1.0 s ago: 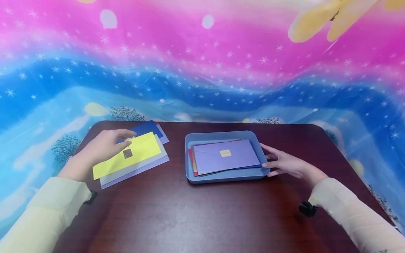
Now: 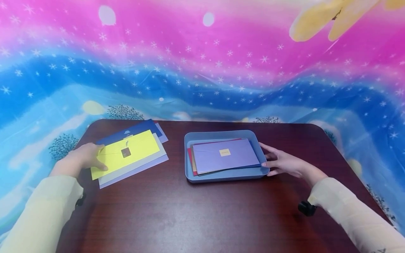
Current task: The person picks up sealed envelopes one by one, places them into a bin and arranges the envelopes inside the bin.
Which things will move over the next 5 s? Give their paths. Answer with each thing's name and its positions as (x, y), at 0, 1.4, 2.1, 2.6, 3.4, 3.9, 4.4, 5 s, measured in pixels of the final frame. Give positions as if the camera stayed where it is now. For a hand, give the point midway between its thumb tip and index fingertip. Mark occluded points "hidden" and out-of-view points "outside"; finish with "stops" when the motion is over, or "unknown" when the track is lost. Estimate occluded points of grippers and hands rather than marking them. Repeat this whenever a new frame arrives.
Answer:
yellow envelope: hidden (125, 156) (127, 150) (149, 144) (180, 136) (194, 142) (215, 146) (221, 151)

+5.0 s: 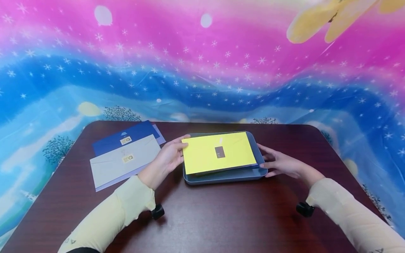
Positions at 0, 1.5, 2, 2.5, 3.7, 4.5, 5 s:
light gray envelope: (126, 160) (126, 160) (126, 160) (126, 160) (127, 160) (131, 160) (134, 152)
left hand: (190, 138) (192, 135) (181, 130) (176, 123) (108, 162) (106, 159) (112, 147)

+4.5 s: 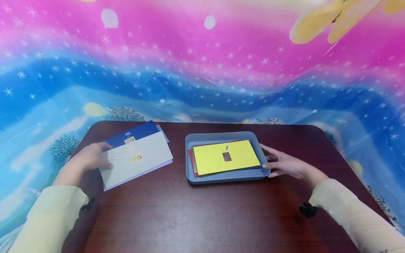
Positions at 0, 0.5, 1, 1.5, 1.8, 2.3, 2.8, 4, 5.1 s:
light gray envelope: (135, 159) (139, 152) (146, 146) (160, 133) (174, 135) (198, 150) (218, 160) (227, 161) (227, 161)
left hand: (111, 158) (117, 146) (118, 134) (126, 129) (142, 133) (168, 142) (191, 147) (191, 139) (150, 127)

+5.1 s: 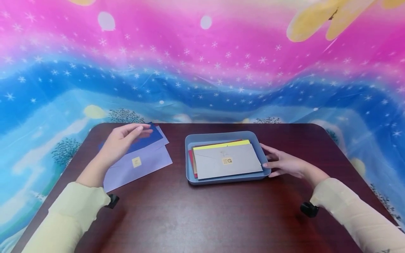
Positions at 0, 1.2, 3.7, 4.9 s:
lavender envelope with gold sticker: (136, 163) (137, 163) (150, 132) (224, 153)
left hand: (149, 128) (108, 171) (114, 128) (195, 139)

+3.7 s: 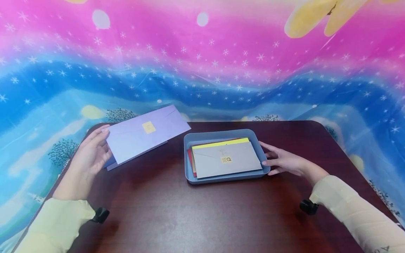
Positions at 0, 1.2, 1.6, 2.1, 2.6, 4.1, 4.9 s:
lavender envelope with gold sticker: (147, 132) (225, 152) (226, 154) (224, 155) (224, 159) stops
left hand: (110, 128) (194, 138) (198, 141) (191, 138) (181, 136) (126, 139) (129, 143)

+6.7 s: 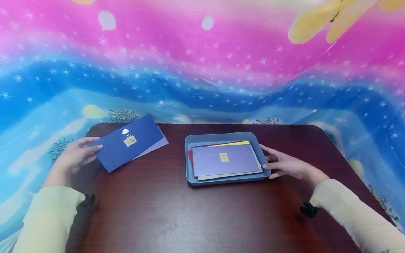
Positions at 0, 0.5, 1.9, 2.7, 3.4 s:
dark blue envelope: (128, 142) (139, 138) (216, 153) (223, 158) (223, 160)
left hand: (106, 142) (104, 131) (187, 141) (192, 143) (176, 133)

